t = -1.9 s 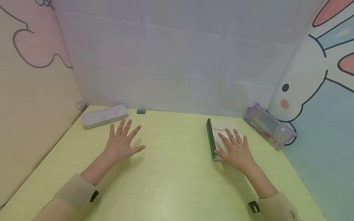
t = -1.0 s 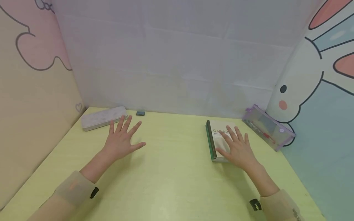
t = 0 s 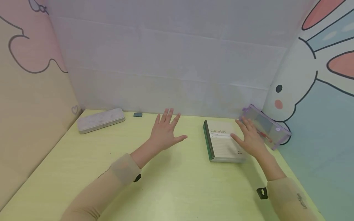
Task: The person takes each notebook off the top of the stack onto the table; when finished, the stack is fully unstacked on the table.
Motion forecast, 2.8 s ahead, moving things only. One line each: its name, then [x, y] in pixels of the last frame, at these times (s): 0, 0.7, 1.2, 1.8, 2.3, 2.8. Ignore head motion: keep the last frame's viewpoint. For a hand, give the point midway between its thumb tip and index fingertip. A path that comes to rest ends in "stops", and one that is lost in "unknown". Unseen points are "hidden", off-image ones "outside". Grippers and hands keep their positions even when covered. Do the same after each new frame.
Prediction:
beige Gambit notebook: [225, 139] [225, 139] [224, 138] [224, 138] [224, 137] [220, 131]
left hand: [182, 124] [204, 135] [209, 142] [209, 144] [211, 138] [205, 134]
right hand: [233, 128] [235, 136] [234, 140] [234, 141] [232, 140] [231, 132]

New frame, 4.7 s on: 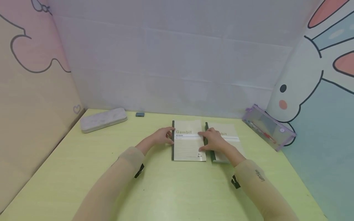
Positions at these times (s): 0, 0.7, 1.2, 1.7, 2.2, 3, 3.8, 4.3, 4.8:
beige Gambit notebook: [226, 142] [226, 142] [226, 142] [226, 142] [226, 142] [223, 143] [224, 141] [217, 137] [204, 129]
left hand: [173, 136] [175, 135] [187, 131] [201, 135] [209, 140] [211, 142] [212, 142] [206, 134] [192, 124]
right hand: [197, 142] [201, 142] [214, 136] [229, 136] [234, 141] [231, 142] [232, 140] [228, 135] [218, 128]

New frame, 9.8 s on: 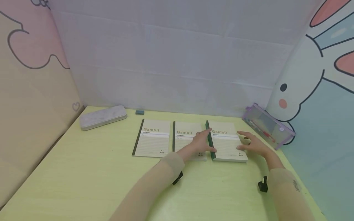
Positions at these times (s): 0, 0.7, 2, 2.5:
beige Gambit notebook: [226, 140] [227, 139] [223, 129] [207, 120]
left hand: [213, 139] [215, 139] [208, 128] [193, 118]
right hand: [237, 140] [236, 141] [234, 130] [221, 123]

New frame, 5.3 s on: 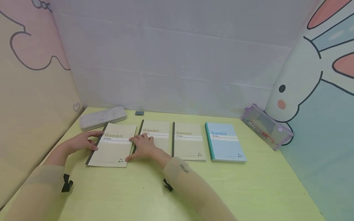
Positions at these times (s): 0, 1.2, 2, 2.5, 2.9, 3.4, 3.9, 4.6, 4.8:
left hand: [100, 141] [118, 125] [169, 112] [200, 127] [209, 135] [211, 139] stops
right hand: [126, 149] [142, 138] [201, 126] [227, 130] [232, 138] stops

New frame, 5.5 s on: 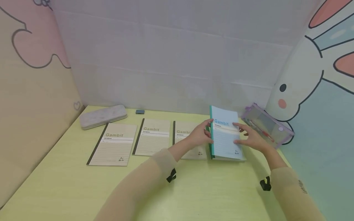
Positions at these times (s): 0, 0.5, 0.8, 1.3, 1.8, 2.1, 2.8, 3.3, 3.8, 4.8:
blue Gambit notebook: [226, 133] [212, 124] [199, 122] [175, 128] [146, 144] [130, 156] [104, 186] [94, 196] stops
left hand: [213, 129] [197, 117] [184, 113] [160, 116] [130, 130] [115, 142] [91, 162] [85, 171] [84, 170] [137, 126]
right hand: [233, 132] [222, 125] [215, 124] [194, 128] [166, 140] [151, 151] [124, 178] [114, 188] [120, 187] [183, 142]

